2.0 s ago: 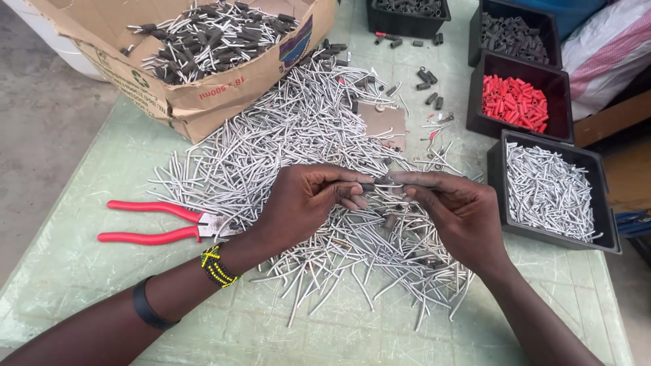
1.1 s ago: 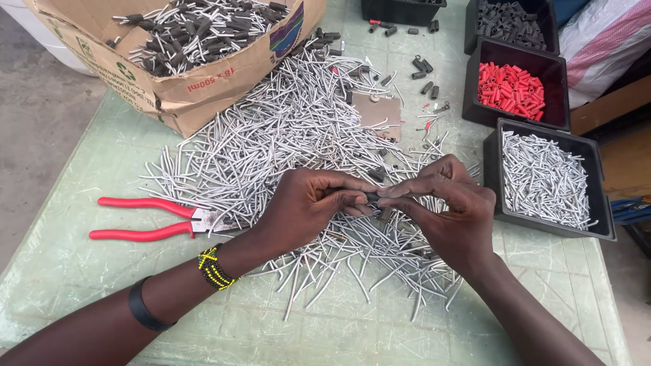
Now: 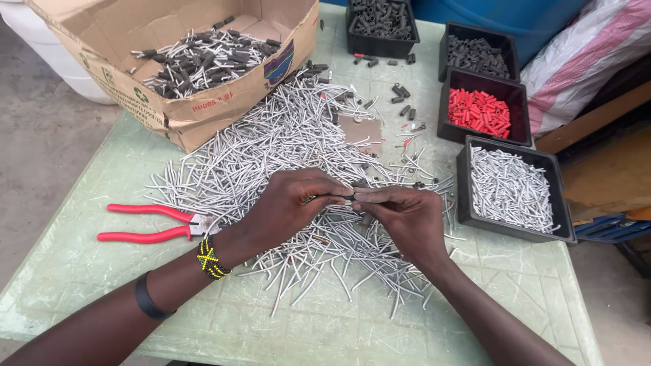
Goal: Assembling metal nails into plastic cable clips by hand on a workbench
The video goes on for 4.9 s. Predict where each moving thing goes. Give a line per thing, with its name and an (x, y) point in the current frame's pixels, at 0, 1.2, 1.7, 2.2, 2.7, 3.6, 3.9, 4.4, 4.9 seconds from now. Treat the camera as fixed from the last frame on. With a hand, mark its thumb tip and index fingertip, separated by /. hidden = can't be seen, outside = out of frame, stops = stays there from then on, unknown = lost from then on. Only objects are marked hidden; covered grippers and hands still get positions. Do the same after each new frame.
black plastic sleeve: hidden hidden hidden hidden hidden hidden (377, 111) (323, 176) (321, 176)
small bunch of white metal nails: hidden hidden hidden hidden (387, 178) (396, 171) (383, 174) (351, 194) (337, 208)
left hand: (342, 197)/(350, 193) (391, 93)/(400, 92) (371, 101)/(373, 99) (355, 105)/(360, 101) (357, 96)/(366, 97) (388, 99)/(382, 92) (383, 121)/(379, 113) (327, 179)/(333, 168) (323, 178)/(328, 167)
right hand: (356, 205)/(358, 194) (347, 239)/(335, 227) (360, 216)/(353, 207) (347, 232)/(343, 214) (384, 186)/(380, 175) (394, 183)/(384, 182) (388, 184)/(379, 179) (366, 201)/(361, 193) (348, 205)/(343, 203)

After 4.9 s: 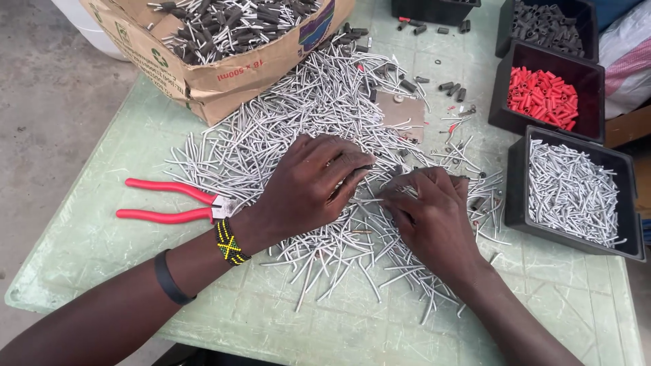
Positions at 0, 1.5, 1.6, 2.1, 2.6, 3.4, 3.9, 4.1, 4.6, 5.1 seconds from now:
black plastic sleeve: (363, 167) (358, 155) (360, 157) (370, 170) (376, 175) (379, 179) (383, 189) (380, 187) (378, 198) (373, 198)
small bunch of white metal nails: (374, 200) (379, 173) (391, 170) (399, 173) (401, 179) (401, 179) (403, 182) (412, 180) (404, 187) (405, 191)
left hand: (366, 169)/(373, 158) (365, 157)/(370, 147) (367, 159)/(371, 148) (373, 171)/(379, 163) (379, 180)/(385, 166) (383, 186)/(386, 164) (388, 196)/(391, 177) (380, 186)/(390, 184) (387, 206)/(392, 200) (386, 205)/(393, 204)
right hand: (387, 199)/(381, 195) (395, 178)/(388, 174) (407, 175)/(397, 167) (414, 183)/(414, 176) (417, 186)/(414, 179) (416, 190)/(417, 183) (406, 200)/(404, 188) (409, 197)/(411, 189) (403, 204)/(408, 201) (404, 202)/(406, 207)

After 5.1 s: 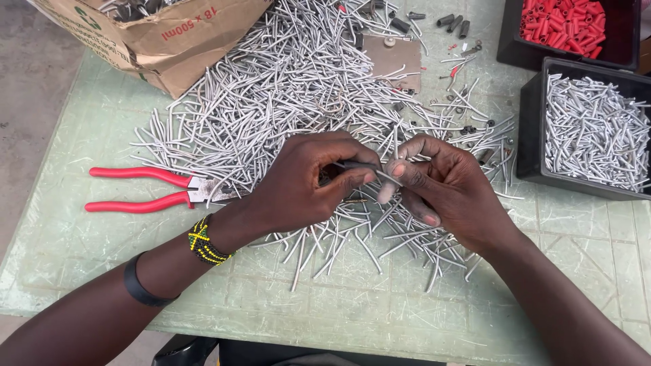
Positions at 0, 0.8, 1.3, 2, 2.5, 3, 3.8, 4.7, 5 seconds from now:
black plastic sleeve: (356, 165) (361, 152) (368, 154) (375, 159) (367, 147) (366, 147) (367, 144) (373, 157) (372, 157)
left hand: (371, 172)/(381, 169) (371, 157)/(377, 154) (369, 162)/(380, 154) (377, 167)/(383, 168) (367, 150)/(374, 153) (369, 151)/(376, 153) (366, 147)/(375, 150) (367, 150)/(372, 168) (370, 159)/(381, 159)
right hand: (394, 166)/(397, 171) (407, 163)/(403, 153) (414, 152)/(408, 157) (410, 161)/(386, 137) (468, 147)/(418, 116) (421, 141)/(424, 146) (442, 132)/(410, 147) (414, 157)/(405, 158) (407, 159)/(409, 158)

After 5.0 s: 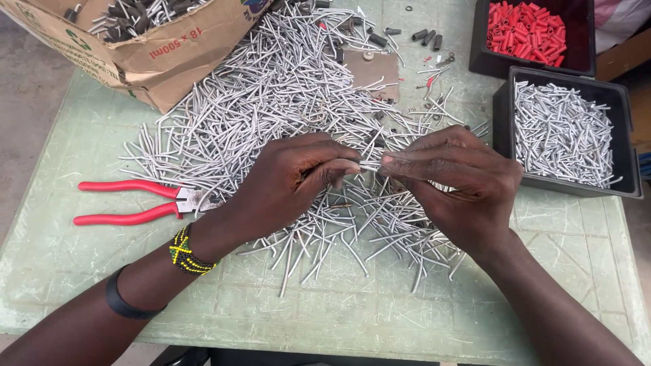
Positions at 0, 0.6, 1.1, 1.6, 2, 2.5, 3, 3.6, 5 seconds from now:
black plastic sleeve: (353, 165) (351, 171) (362, 176) (362, 172) hidden hidden hidden hidden hidden
black plastic sleeve: (419, 35) (419, 35) (419, 35) (419, 35) (419, 35) (419, 35) (419, 35) (413, 32) (344, 152)
small bunch of white metal nails: (370, 165) (371, 173) (380, 180) hidden hidden hidden hidden hidden hidden
left hand: (350, 166)/(362, 166) (360, 179)/(366, 169) (364, 183)/(348, 171) (358, 181)/(361, 161) outside (305, 72)/(311, 64) (384, 38)/(391, 29) (401, 37)/(393, 36) (337, 155)/(341, 144)
right hand: (386, 166)/(387, 164) (382, 176)/(384, 173) (371, 190)/(372, 175) (378, 178)/(376, 170) (405, 185)/(393, 173) (354, 234)/(343, 183) (348, 226)/(337, 190) (375, 191)/(374, 180) (387, 180)/(388, 164)

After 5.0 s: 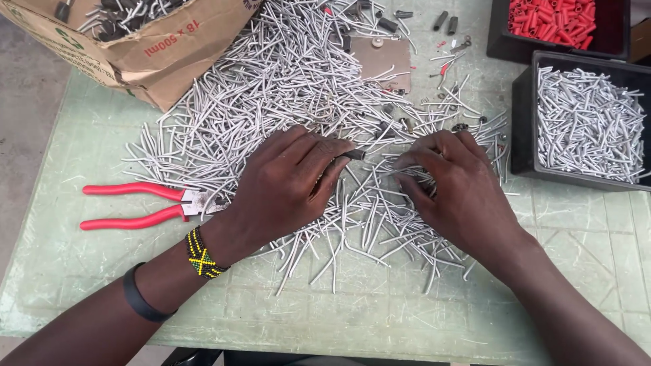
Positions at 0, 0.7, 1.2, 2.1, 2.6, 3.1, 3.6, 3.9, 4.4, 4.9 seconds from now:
black plastic sleeve: (354, 155) (355, 156) (355, 157) (353, 158) (352, 159) (360, 159) (372, 173) (373, 174) (382, 185) (392, 189)
small bunch of white metal nails: hidden (425, 142) (425, 143) (432, 142) (437, 142) (419, 152) (398, 169) (399, 168) (395, 183) (402, 185)
left hand: (346, 156)/(351, 144) (348, 156)/(349, 145) (347, 158)/(349, 148) (345, 159)/(347, 149) (345, 159)/(348, 150) (356, 165)/(357, 154) (367, 184)/(373, 165) (363, 180)/(377, 170) (369, 193)/(380, 180) (376, 200)/(385, 184)
right hand: (399, 178)/(399, 161) (438, 147)/(428, 123) (435, 157)/(427, 141) (447, 167)/(433, 138) (458, 142)/(455, 136) (445, 160)/(452, 156) (414, 175)/(417, 168) (414, 173)/(416, 158) (435, 174)/(406, 184) (408, 191)/(407, 193)

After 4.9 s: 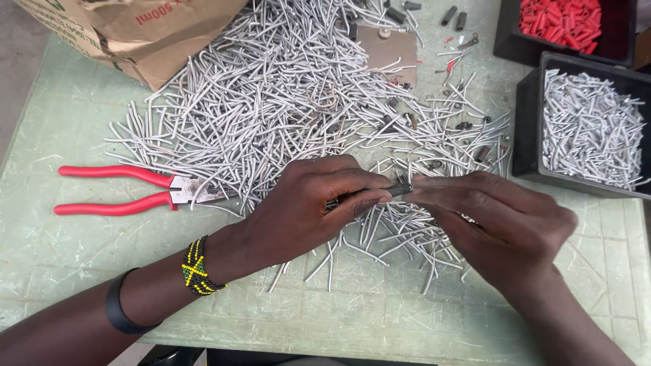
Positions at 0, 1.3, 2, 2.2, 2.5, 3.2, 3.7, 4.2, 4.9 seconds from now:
black plastic sleeve: (399, 189) (378, 170) hidden hidden hidden hidden hidden hidden hidden
black plastic sleeve: hidden hidden hidden hidden hidden (419, 15) (319, 130) (302, 122) (291, 112)
left hand: (382, 200)/(392, 184) (360, 176)/(368, 166) outside outside outside (396, 41)/(413, 28) (319, 134)/(325, 114) (306, 126)/(311, 112) (297, 112)/(298, 96)
right hand: (417, 192)/(416, 194) (386, 190)/(386, 161) (425, 235)/(415, 216) (398, 250)/(385, 208) (395, 253)/(378, 213) (406, 229)/(394, 201) (340, 73)/(327, 43) (352, 76)/(345, 60) (344, 112)/(343, 94)

